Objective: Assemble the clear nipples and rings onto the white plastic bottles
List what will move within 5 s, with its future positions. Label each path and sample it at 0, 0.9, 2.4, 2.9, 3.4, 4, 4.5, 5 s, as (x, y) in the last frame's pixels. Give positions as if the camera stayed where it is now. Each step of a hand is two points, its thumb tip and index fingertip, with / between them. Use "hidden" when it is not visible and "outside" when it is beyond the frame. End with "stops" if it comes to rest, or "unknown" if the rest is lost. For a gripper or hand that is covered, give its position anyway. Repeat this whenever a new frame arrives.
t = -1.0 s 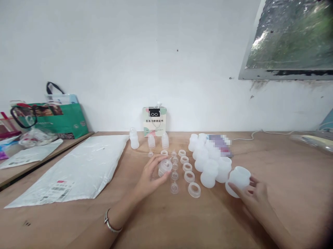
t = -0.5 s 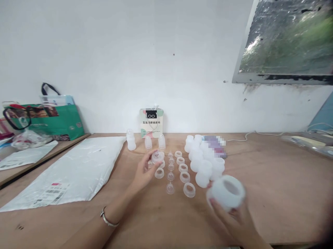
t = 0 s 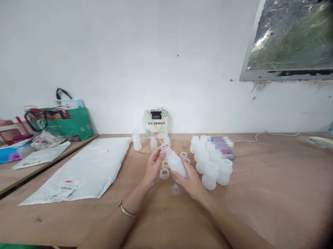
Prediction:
white plastic bottle: (176, 165) (179, 169) (180, 169) (177, 169) (176, 175) (178, 182) (178, 173) (177, 177)
clear ring with nipple fitted: (164, 149) (169, 156) (175, 154) (171, 157) (170, 157) (172, 161) (179, 154) (175, 158)
left hand: (165, 152)/(168, 147) (173, 159)/(167, 158) (167, 153)/(167, 148) (173, 159)/(172, 156) (173, 160)/(177, 158) (173, 165)/(181, 161) (153, 135)/(154, 133) (154, 135)/(150, 133)
right hand: (174, 170)/(174, 156) (176, 174)/(177, 158) (176, 173)/(176, 162) (174, 175)/(175, 159) (172, 176)/(172, 165) (178, 182)/(173, 185) (177, 173)/(174, 169) (174, 177)/(171, 168)

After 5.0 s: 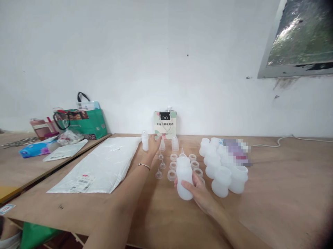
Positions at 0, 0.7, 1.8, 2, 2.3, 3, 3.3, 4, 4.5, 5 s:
white plastic bottle: (185, 180) (186, 181) (183, 177) (158, 153) (138, 146) (140, 150) stops
clear ring with nipple fitted: (183, 160) (182, 163) (180, 163) (150, 142) (136, 139) (138, 142) stops
translucent screw ring: hidden hidden (204, 196) (204, 196) (204, 196) (204, 196) (202, 197) (192, 173) (182, 161) (179, 166)
clear silicone nipple: (183, 193) (183, 193) (183, 193) (183, 193) (183, 193) (183, 193) (183, 192) (182, 189) (170, 166) (175, 167)
clear bottle cap: (162, 142) (180, 155) (180, 158) (148, 138) (136, 135) (137, 138) stops
left hand: (162, 135)/(158, 134) (182, 158)/(185, 147) (187, 184)/(184, 167) (159, 154)/(154, 144) (141, 144)/(135, 139) (144, 144)/(143, 138) (181, 189)/(183, 182) (182, 195)/(184, 189) (173, 170)/(173, 161) (182, 169)/(178, 162)
right hand: (182, 180)/(179, 170) (181, 181)/(180, 168) (177, 187)/(182, 168) (181, 183)/(187, 166) (188, 177)/(189, 167) (203, 166)/(200, 166) (200, 185)/(200, 185) (198, 170)/(193, 166) (187, 159)/(185, 157) (182, 164)/(181, 164)

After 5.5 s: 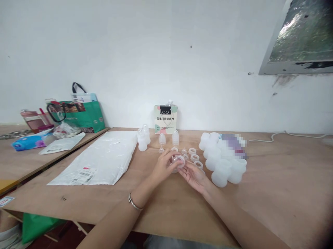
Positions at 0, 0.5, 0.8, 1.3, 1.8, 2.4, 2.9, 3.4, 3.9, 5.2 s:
white plastic bottle: (222, 173) (222, 173) (222, 173) (222, 173) (222, 173) (222, 173) (216, 172) (215, 173) (188, 162) (187, 174)
translucent screw ring: (179, 162) (179, 166) (178, 165) (181, 169) (176, 162) (175, 158) (175, 157) (178, 160) (173, 149) (181, 155)
clear silicone nipple: (177, 161) (179, 166) (178, 165) (180, 169) (176, 162) (175, 158) (175, 156) (177, 159) (170, 146) (178, 149)
left hand: (182, 163)/(181, 156) (185, 172)/(183, 161) (184, 169)/(182, 160) (186, 172)/(183, 164) (181, 167)/(180, 157) (177, 162)/(181, 155) (177, 161)/(179, 150) (180, 163)/(182, 153) (171, 151)/(173, 148) (177, 156)/(181, 147)
right hand: (182, 161)/(182, 157) (180, 166)/(180, 163) (180, 165)/(181, 163) (181, 166)/(182, 164) (183, 160)/(184, 161) (224, 174)/(234, 163) (217, 179)/(227, 169) (211, 178)/(219, 168) (185, 168)/(187, 159) (185, 171)/(182, 162)

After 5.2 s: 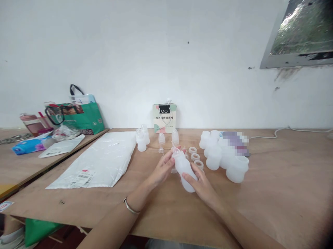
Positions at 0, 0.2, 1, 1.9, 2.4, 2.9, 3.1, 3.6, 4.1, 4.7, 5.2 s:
white plastic bottle: (186, 174) (189, 173) (187, 175) (187, 180) (187, 183) (181, 179) (181, 182) (185, 178) (189, 179) (190, 171) (135, 148)
translucent screw ring: (178, 155) (182, 154) (181, 156) (180, 159) (180, 161) (184, 165) (182, 169) (183, 163) (186, 162) (189, 158) (132, 140)
clear silicone nipple: (176, 149) (180, 148) (179, 150) (179, 152) (179, 154) (184, 160) (183, 165) (182, 157) (183, 155) (189, 153) hidden
clear bottle cap: (162, 138) (162, 138) (162, 138) (162, 138) (162, 138) (162, 138) (162, 138) (168, 129) (184, 154) (189, 154) (131, 136)
left hand: (175, 157)/(180, 147) (169, 152)/(174, 144) (175, 157)/(182, 150) (178, 158)/(180, 153) (178, 159)/(184, 162) (161, 131)/(163, 130) (164, 135)/(162, 130) (170, 131)/(171, 126) (188, 162)/(188, 152) (197, 181)/(194, 160) (138, 146)/(132, 142)
right hand: (183, 172)/(180, 163) (185, 171)/(182, 160) (184, 172)/(180, 167) (186, 171)/(178, 175) (187, 173)/(178, 179) (178, 181)/(179, 166) (178, 185)/(179, 168) (180, 180)/(182, 163) (182, 177)/(183, 164) (182, 177)/(186, 164) (188, 171)/(189, 165)

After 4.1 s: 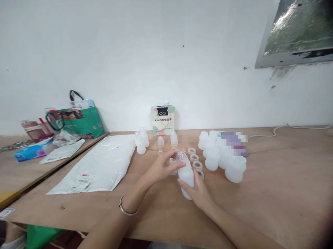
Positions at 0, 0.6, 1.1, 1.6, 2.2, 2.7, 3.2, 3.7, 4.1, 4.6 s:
white plastic bottle: (187, 181) (187, 172) (134, 151) stops
translucent screw ring: (183, 163) (186, 160) (131, 144) stops
translucent screw ring: (200, 174) (200, 174) (200, 174) (200, 174) (198, 175) (184, 158) (183, 165) (180, 170) (183, 170) (184, 174)
clear silicone nipple: (159, 170) (159, 170) (159, 170) (159, 170) (159, 170) (159, 169) (174, 167) (179, 168) (182, 170) (183, 174)
clear bottle cap: (181, 156) (186, 155) (130, 140) (133, 140) stops
left hand: (185, 164)/(186, 154) (195, 183)/(191, 161) (137, 149)/(132, 145) (140, 152)/(132, 145) (167, 172)/(165, 162) (161, 170)/(159, 168) (184, 171)/(182, 164) (187, 171)/(181, 162) (190, 184)/(187, 165) (189, 181)/(186, 170)
right hand: (180, 179)/(182, 166) (180, 179)/(184, 165) (186, 173)/(187, 167) (199, 163)/(198, 161) (195, 178)/(197, 180) (190, 155)/(184, 155) (188, 161)/(185, 159) (185, 165)/(181, 164) (183, 172)/(181, 165) (181, 171)/(183, 169)

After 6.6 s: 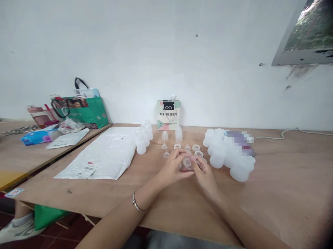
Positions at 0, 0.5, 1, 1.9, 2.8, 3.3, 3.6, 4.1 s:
white plastic bottle: (242, 168) (242, 168) (237, 173) (198, 173) (202, 172) (195, 174) (193, 173) (194, 177)
translucent screw ring: (187, 163) (179, 150) (178, 149) (185, 164) (193, 157) (188, 157) (186, 155) (189, 157)
clear silicone nipple: (187, 163) (179, 150) (178, 149) (181, 161) (189, 150) (186, 152) (184, 151) (187, 152)
left hand: (193, 172)/(195, 157) (183, 157)/(182, 147) (176, 149)/(180, 144) (188, 173)/(193, 160) (182, 156)/(179, 140) (188, 156)/(190, 154) (188, 157)/(191, 156) (186, 157)/(194, 154)
right hand: (190, 158)/(189, 158) (244, 167)/(268, 165) (230, 175)/(240, 166) (196, 178)/(197, 164) (199, 174)/(199, 162) (192, 171)/(188, 164) (191, 173)/(187, 163) (195, 173)/(188, 167)

